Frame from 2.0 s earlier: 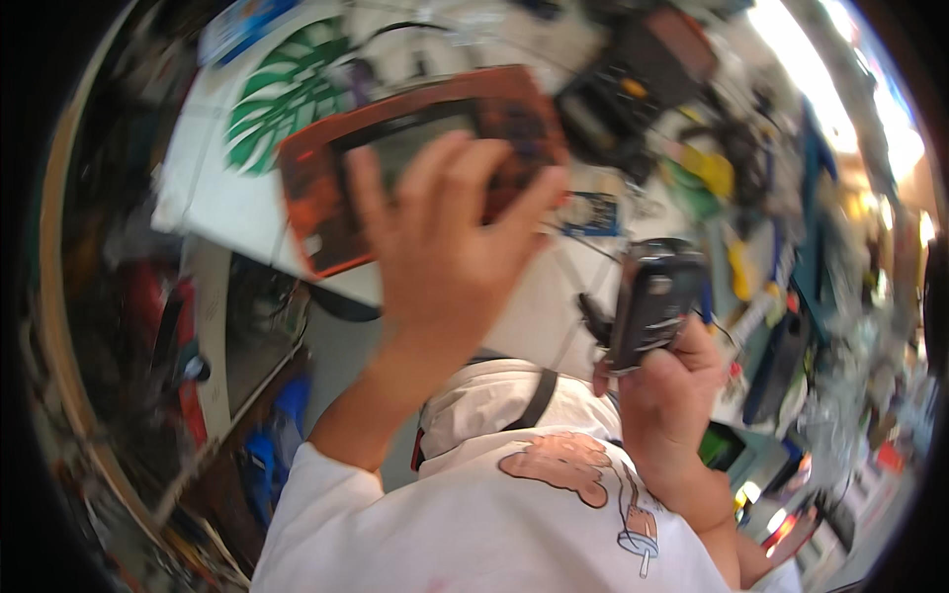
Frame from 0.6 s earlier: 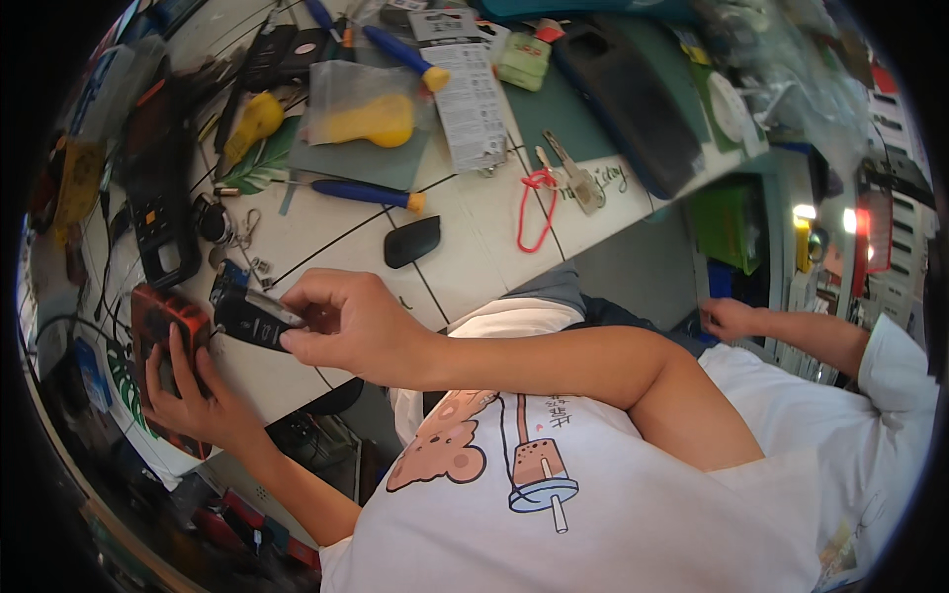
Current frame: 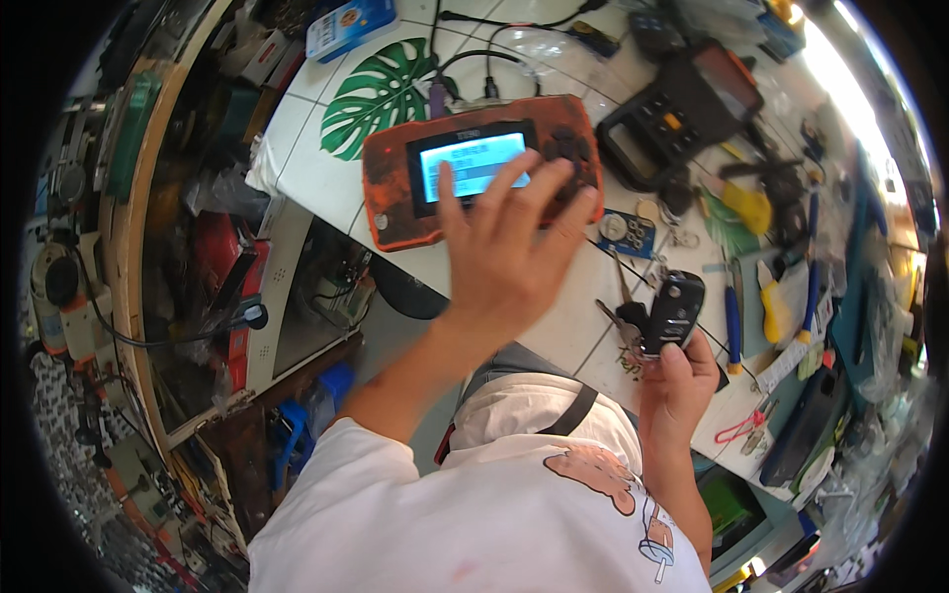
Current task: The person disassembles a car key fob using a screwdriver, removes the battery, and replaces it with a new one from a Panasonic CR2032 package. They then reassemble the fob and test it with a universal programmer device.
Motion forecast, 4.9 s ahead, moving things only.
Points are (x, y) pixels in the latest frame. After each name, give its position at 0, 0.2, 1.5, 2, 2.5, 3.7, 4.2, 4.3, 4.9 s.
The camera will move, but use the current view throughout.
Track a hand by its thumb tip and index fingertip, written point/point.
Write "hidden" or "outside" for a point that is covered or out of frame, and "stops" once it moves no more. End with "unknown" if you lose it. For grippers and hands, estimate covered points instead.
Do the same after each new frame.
black car key fob: (672, 313) (681, 313) (690, 319) (673, 314) (408, 221) (396, 235) stops
left hand: (567, 234)/(591, 197) (599, 258)/(612, 208) (597, 242)/(595, 169) (601, 324)/(591, 254) (406, 263)/(353, 209) (354, 241)/(370, 181) (369, 233)/(393, 185) (370, 234)/(395, 185) (373, 240)/(385, 185)
right hand: (664, 344)/(668, 310) (676, 347)/(672, 319) (688, 350)/(689, 322) (665, 352)/(666, 315) (418, 250)/(419, 244) (404, 259)/(403, 269) (403, 251)/(401, 265) (404, 252)/(402, 266) (401, 275)/(406, 270)

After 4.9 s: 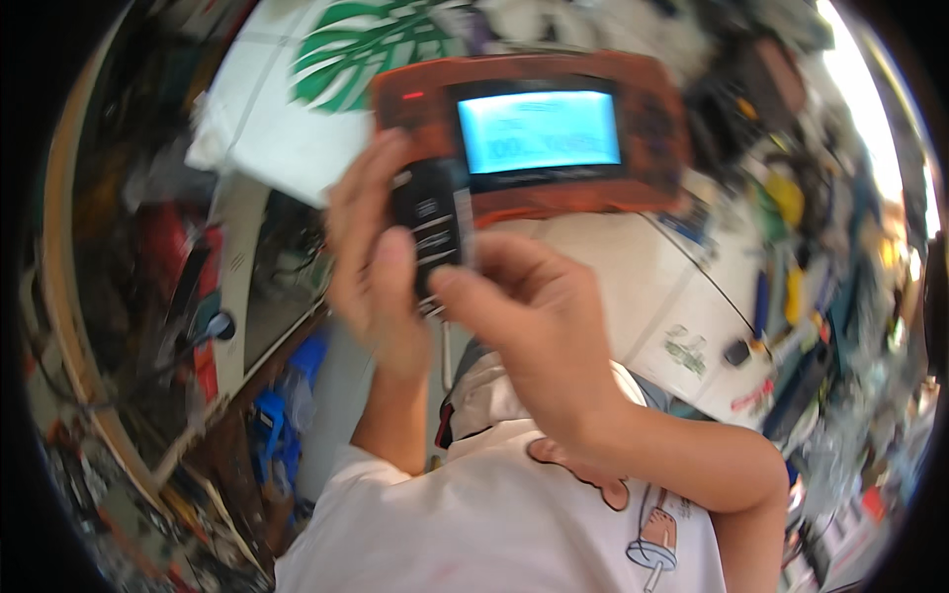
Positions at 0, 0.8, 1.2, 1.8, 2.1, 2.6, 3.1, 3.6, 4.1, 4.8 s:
black car key fob: (433, 222) (750, 308) (740, 316) (731, 297) (741, 298) (738, 291) stops
green circuit board: hidden (750, 319) (751, 329) (753, 345) (748, 377) (726, 370) (732, 345) (731, 357) (742, 365) (733, 362)
silver coin battery: hidden hidden hidden hidden hidden (708, 366) (715, 366) (721, 366) (730, 375) (720, 375)
blue screwdriver with yellow cap: hidden (824, 277) (824, 277) (824, 277) (824, 277) (824, 277) (847, 327) (771, 425) (768, 436) (757, 443)
left hand: (396, 243)/(392, 154) (742, 317)/(745, 308) (730, 320)/(733, 312) (722, 294)/(732, 260) (721, 304)/(747, 284) (719, 357)/(714, 354) (723, 351)/(724, 334) (730, 365)/(725, 352) (736, 369)/(737, 364) (729, 363)/(726, 362)
right hand: (444, 291)/(438, 274) (743, 346)/(759, 337) (731, 353)/(755, 350) (748, 370)/(763, 353) (728, 401)/(751, 391) (806, 384)/(814, 381) (841, 335)/(850, 298) (763, 433)/(765, 405) (755, 425)/(762, 418) (739, 429)/(753, 426)

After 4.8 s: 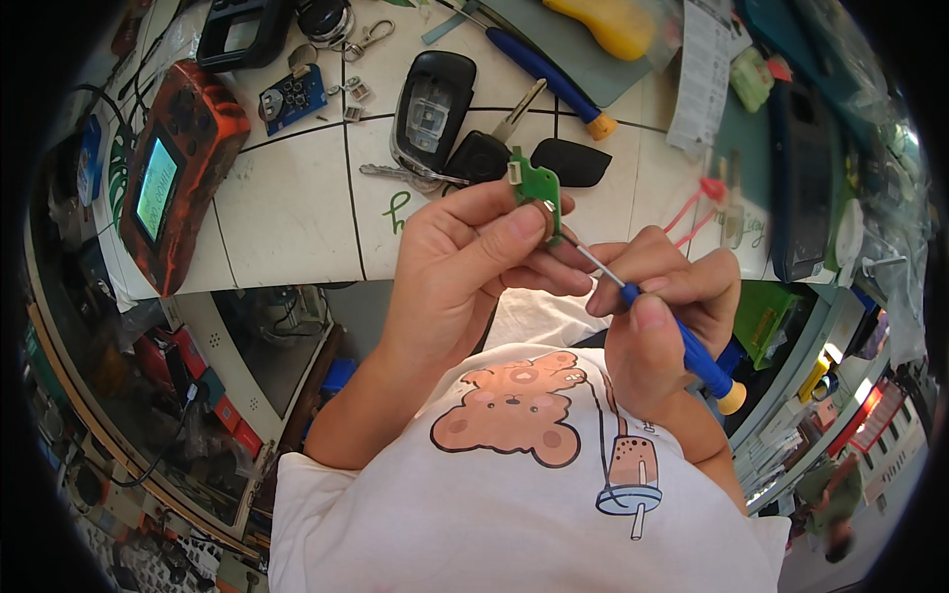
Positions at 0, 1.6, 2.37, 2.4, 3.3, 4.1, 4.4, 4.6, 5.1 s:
green circuit board: (535, 193) (629, 29) (440, 112) (440, 113) (434, 128) stops
silver coin battery: (537, 222) hidden hidden hidden (308, 191) stops
blue screwdriver with yellow cap: (663, 322) (767, 131) (729, 145) (727, 134) (728, 104) stops
left hand: (520, 199)/(559, 195) (363, 177)/(347, 162) (430, 147)/(411, 126) (424, 152)/(404, 132) (335, 216)/(310, 204) (310, 221)/(288, 209) (315, 226)/(289, 208) (300, 215)/(249, 210) (517, 288)/(589, 243)
right hand: (624, 302)/(659, 285) (625, 56)/(657, 26) (726, 105)/(705, 62) (734, 100)/(706, 54) unknown

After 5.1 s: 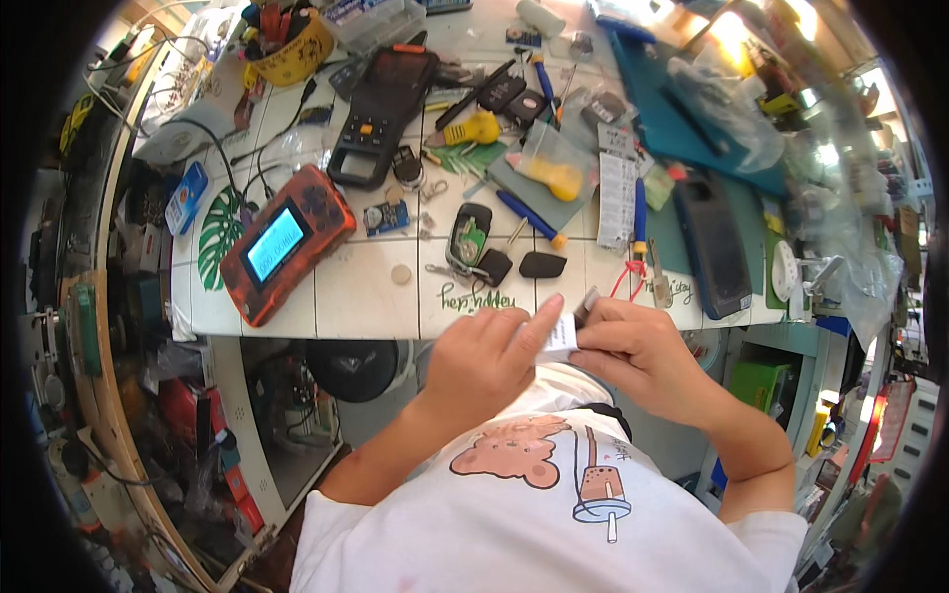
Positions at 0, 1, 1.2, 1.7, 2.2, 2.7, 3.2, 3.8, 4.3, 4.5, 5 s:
small white cardboard box: (552, 335) (535, 377) (509, 374) (224, 64) outside hidden hidden hidden hidden hidden hidden
red Panasonic battery package: hidden hidden (561, 367) (644, 249) (686, 273) (716, 255) (487, 138) (767, 215) (675, 348) (599, 309) (584, 302)
silver coin battery: hidden hidden hidden (617, 255) (671, 272) (712, 238) (739, 217) (769, 194) (696, 331) (609, 289) (594, 291)
scissors with orange and yellow handles: hidden hidden hidden hidden hidden hidden (875, 121) (928, 266) (676, 360) (691, 313) (631, 356)
left hand: (519, 347)/(555, 298) (517, 379)/(520, 343) (502, 373)/(488, 335) (286, 67)/(226, 51) outside (707, 250)/(704, 224) (493, 142)/(500, 141) (767, 181)/(766, 182) (685, 322)/(695, 315) (599, 283)/(607, 272) (580, 286)/(579, 290)
right hand: (579, 362)/(573, 344) (584, 375)/(567, 363) (574, 371)/(588, 355) (704, 231)/(705, 234) (735, 284)/(734, 283) (709, 303)/(718, 309) (872, 119)/(877, 125) (908, 271)/(894, 258) (701, 400)/(637, 321) (637, 395)/(661, 286) (612, 426)/(600, 339)

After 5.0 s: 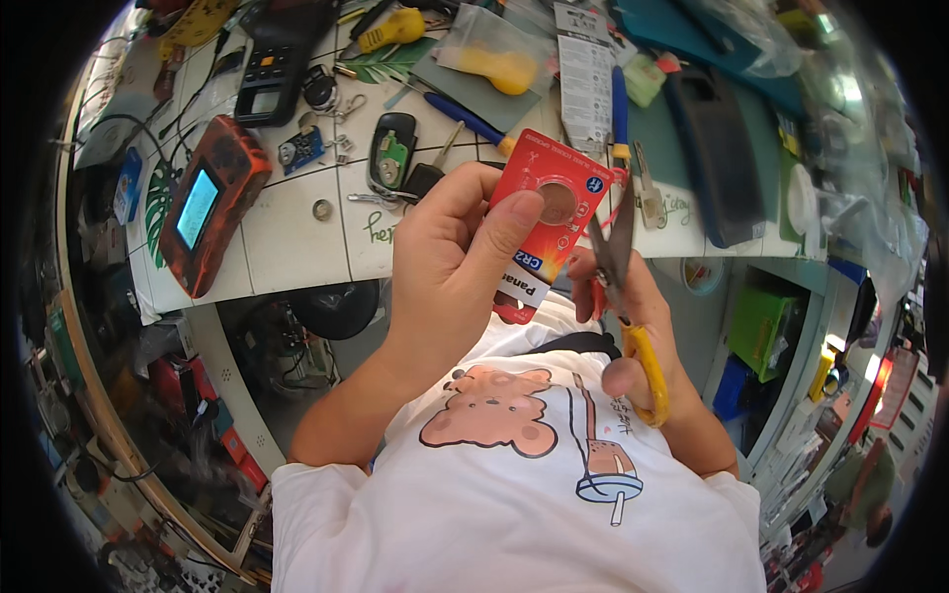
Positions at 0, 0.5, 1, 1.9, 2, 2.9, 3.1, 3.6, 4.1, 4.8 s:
red Panasonic battery package: (541, 219) (562, 230) (571, 159) (581, 169) (590, 150) (600, 125) (588, 131) (614, 137) (612, 134) (485, 75)
silver coin battery: (556, 203) (576, 214) (613, 158) (614, 190) (621, 173) (619, 174) (620, 177) (638, 189) (637, 189) hidden
scissors with orange and yellow handles: (620, 294) (622, 285) (639, 250) (658, 269) (660, 257) (667, 262) (663, 260) (672, 262) (672, 263) (841, 130)
left hand: (529, 197)/(536, 202) (561, 207)/(551, 207) (599, 172)/(589, 162) (605, 186)/(570, 194) (595, 158)/(575, 171) (621, 156)/(611, 183) (616, 173)/(618, 213) (638, 175)/(622, 234) (634, 168)/(621, 220) (452, 89)/(498, 131)
right hand: (590, 400)/(580, 265) (586, 349)/(590, 290) (582, 303)/(596, 250) (624, 305)/(629, 284) (626, 292)/(625, 277) (621, 324)/(641, 268) (624, 316)/(627, 264) (644, 318)/(640, 272) (642, 301)/(641, 284) (822, 135)/(835, 128)

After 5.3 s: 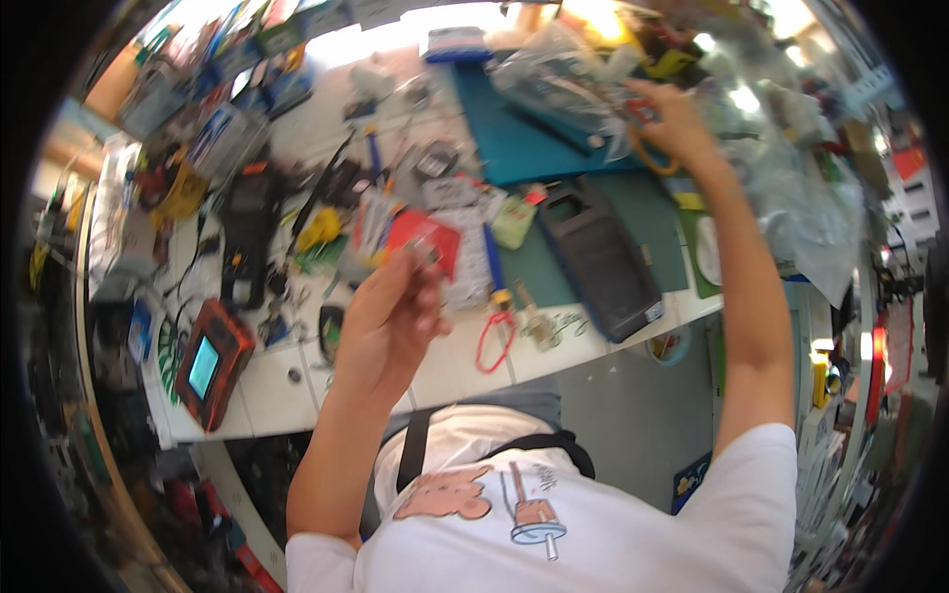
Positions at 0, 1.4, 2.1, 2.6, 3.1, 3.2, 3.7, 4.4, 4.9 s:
green circuit board: (326, 342) (326, 342) (326, 342) (326, 342) (326, 342) (332, 340) (366, 325) (389, 360) (414, 402)
red Panasonic battery package: (408, 240) (424, 336) (442, 335) hidden hidden hidden hidden hidden hidden
silver coin battery: hidden (396, 325) (339, 355) (306, 373) (401, 348) (404, 358) (381, 334) (397, 354) hidden
scissors with orange and yellow handles: (638, 119) (602, 149) stops
left hand: (386, 254)/(419, 263) (384, 317)/(394, 302) (440, 362)/(423, 339) (302, 383)/(301, 366) (326, 350)/(344, 329) (326, 349)/(340, 336) (355, 331)/(356, 300) (380, 370)/(379, 338) (389, 407)/(386, 377)
right hand: (649, 112)/(630, 83) (411, 347)/(418, 337) (442, 338)/(436, 323) (405, 250)/(375, 212) (402, 355)/(401, 341) (407, 360)/(406, 346) (385, 344)/(389, 324) (401, 349)/(385, 320) (427, 400)/(419, 374)

